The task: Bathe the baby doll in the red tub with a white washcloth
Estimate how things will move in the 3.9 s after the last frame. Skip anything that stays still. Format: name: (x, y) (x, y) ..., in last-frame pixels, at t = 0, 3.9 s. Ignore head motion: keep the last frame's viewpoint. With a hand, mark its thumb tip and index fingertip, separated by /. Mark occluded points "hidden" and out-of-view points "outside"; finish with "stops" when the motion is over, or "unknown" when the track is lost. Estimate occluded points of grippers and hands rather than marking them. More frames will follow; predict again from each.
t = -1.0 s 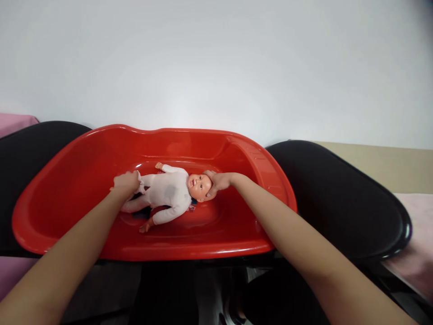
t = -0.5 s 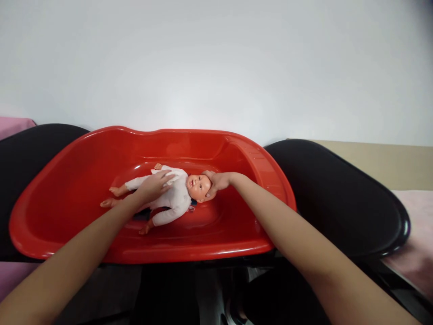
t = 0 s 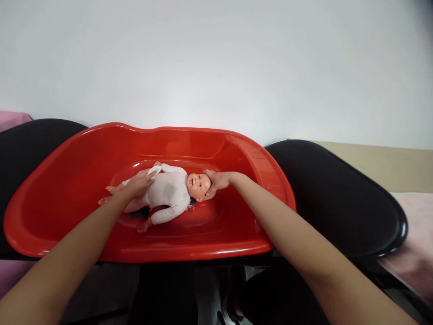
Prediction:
baby doll with white body: (167, 189) (185, 204)
white washcloth: (149, 175) (226, 306)
left hand: (155, 178)/(157, 168) (190, 308)/(202, 307)
right hand: (208, 199)/(202, 179) (255, 320)/(244, 289)

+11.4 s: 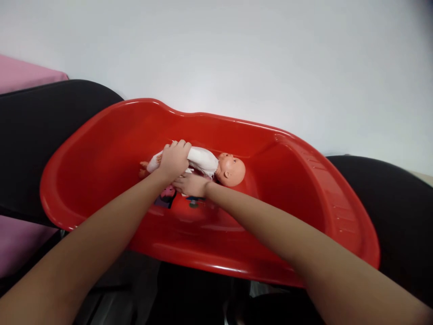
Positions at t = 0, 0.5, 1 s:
white washcloth: hidden (205, 174) (224, 169)

